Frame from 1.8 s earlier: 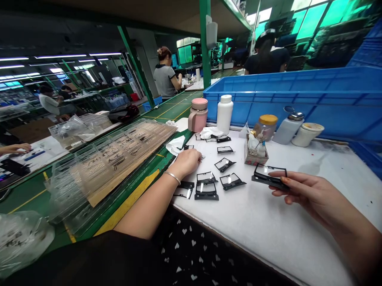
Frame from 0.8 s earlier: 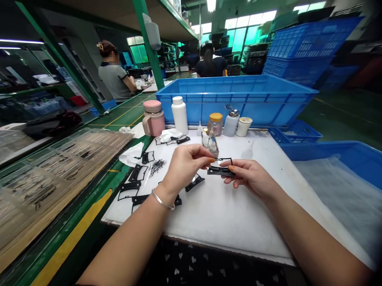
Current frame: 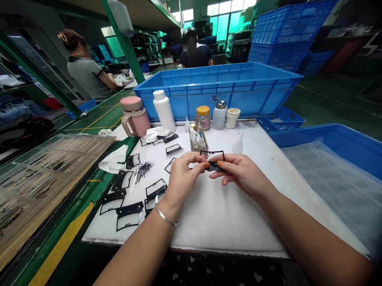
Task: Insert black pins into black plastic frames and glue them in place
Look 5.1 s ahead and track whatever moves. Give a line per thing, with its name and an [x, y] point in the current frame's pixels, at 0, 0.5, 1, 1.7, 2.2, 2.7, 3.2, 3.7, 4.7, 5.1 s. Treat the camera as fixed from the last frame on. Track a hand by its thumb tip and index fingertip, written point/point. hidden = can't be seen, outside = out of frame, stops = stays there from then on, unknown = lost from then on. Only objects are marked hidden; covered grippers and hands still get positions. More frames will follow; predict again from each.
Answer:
black plastic frame: [213, 161] [213, 162] [216, 162] [213, 163] [213, 164] [216, 163] [221, 160] [208, 160] [213, 164] [209, 160]
left hand: [208, 162]/[209, 165] [206, 161]/[206, 163] [207, 162]/[208, 165] [208, 164]/[202, 154] [209, 164]/[203, 155] [208, 160]/[202, 151] [211, 167]/[224, 159] [207, 159]/[212, 153] [210, 162]/[207, 159] [205, 157]/[202, 156]
right hand: [215, 162]/[210, 161] [214, 162]/[209, 162] [211, 165]/[212, 165] [210, 167]/[210, 167] [211, 169]/[211, 167] [221, 157]/[222, 169] [223, 155]/[219, 166] [211, 163]/[211, 166] [219, 160]/[224, 167] [241, 141]/[249, 130]

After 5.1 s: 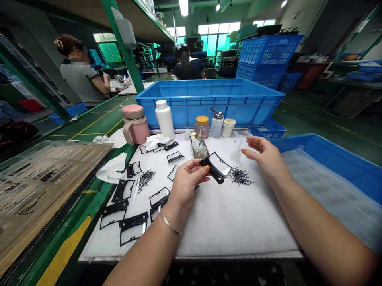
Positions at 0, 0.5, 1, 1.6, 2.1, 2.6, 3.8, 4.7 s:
black plastic frame: [215, 168] [217, 166] [210, 164] [209, 165] [210, 165] [210, 166] [208, 163] [208, 163]
translucent glue squeeze bottle: [236, 153] [241, 147] [254, 154] [233, 170] [234, 170] [233, 171] [244, 173] [239, 174]
left hand: [212, 165]/[208, 163] [210, 165]/[205, 161] [205, 162]/[202, 160] [206, 163]/[203, 161] [206, 164]/[204, 162] [206, 163]/[205, 162] [203, 161]/[200, 160] [203, 161]/[200, 159]
right hand: [241, 150]/[246, 139] [235, 149]/[235, 146] [247, 155]/[257, 148] [230, 172]/[234, 164] [229, 172]/[234, 165] [228, 172]/[233, 165] [238, 172]/[244, 167] [236, 173]/[238, 167]

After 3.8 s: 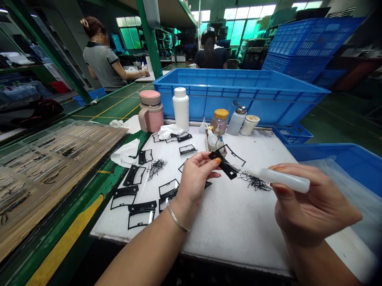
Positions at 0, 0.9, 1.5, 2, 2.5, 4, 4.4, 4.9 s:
black plastic frame: [227, 161] [227, 161] [228, 162] [221, 156] [220, 153] [223, 155] [228, 159] [229, 159]
thin needle tool: hidden hidden hidden hidden hidden [240, 131] [274, 138] [263, 142]
left hand: [223, 158]/[219, 156] [223, 158]/[219, 156] [223, 159]/[218, 157] [215, 153]/[211, 152] [215, 153]/[210, 151] [217, 154]/[210, 151] [222, 157]/[216, 153] [222, 157]/[218, 154]
right hand: [269, 177]/[278, 172] [266, 178]/[271, 171] [263, 179]/[272, 173] [285, 185]/[272, 177] unknown

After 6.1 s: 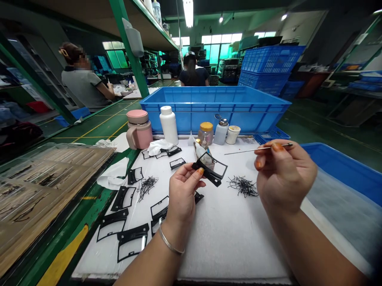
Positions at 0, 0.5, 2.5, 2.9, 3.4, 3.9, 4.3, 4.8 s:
black plastic frame: [210, 168] [190, 159] outside outside outside hidden hidden hidden
black plastic frame: [198, 197] [198, 197] [198, 197] [198, 197] [198, 197] [198, 197] [187, 199] [254, 162]
thin needle tool: [263, 149] [210, 146] hidden hidden hidden hidden hidden hidden
left hand: [204, 168]/[199, 165] [184, 162]/[178, 160] unknown
right hand: [272, 146]/[267, 147] [214, 143]/[211, 148] outside unknown

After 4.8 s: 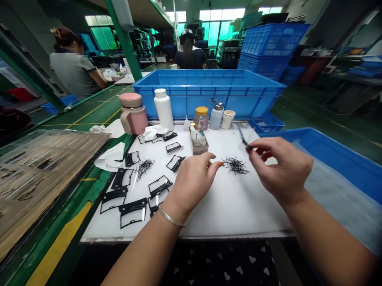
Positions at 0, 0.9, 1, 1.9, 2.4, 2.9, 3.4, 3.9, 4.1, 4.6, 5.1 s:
black plastic frame: [244, 139] [228, 134] [228, 133] [226, 152] [231, 143] [226, 140] [222, 140] stops
small black pin: hidden [226, 164] [224, 163] [222, 150] [215, 140] [214, 139] [226, 149] [224, 148] stops
left hand: [221, 163]/[217, 159] [221, 165]/[222, 168] [219, 164]/[220, 167] [221, 149]/[223, 151] [216, 138]/[215, 140] [218, 138]/[214, 134] [225, 149]/[226, 149] [223, 145]/[221, 146] stops
right hand: [250, 150]/[249, 148] [236, 138]/[244, 138] [235, 135]/[240, 136] [226, 146]/[230, 132] [231, 145]/[234, 145] [230, 142]/[230, 143] [228, 144]/[224, 142] stops

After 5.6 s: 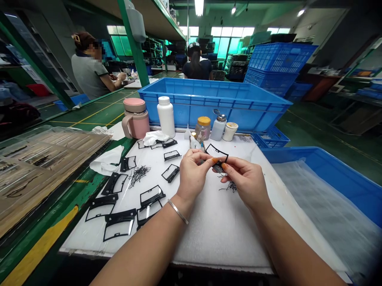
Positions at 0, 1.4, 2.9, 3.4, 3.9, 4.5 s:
black plastic frame: [217, 156] [211, 158] [220, 157] [209, 165] stops
small black pin: hidden hidden hidden hidden [149, 172] [163, 156]
left hand: [216, 158]/[215, 160] [215, 155]/[207, 150] [196, 138]/[183, 130] [137, 178]/[142, 179] [141, 177]/[143, 178] [156, 160]/[163, 161]
right hand: [220, 163]/[216, 159] [222, 164]/[215, 159] [222, 165]/[224, 163] [214, 171]/[214, 168] [214, 170]/[214, 169] [213, 168]/[211, 172]

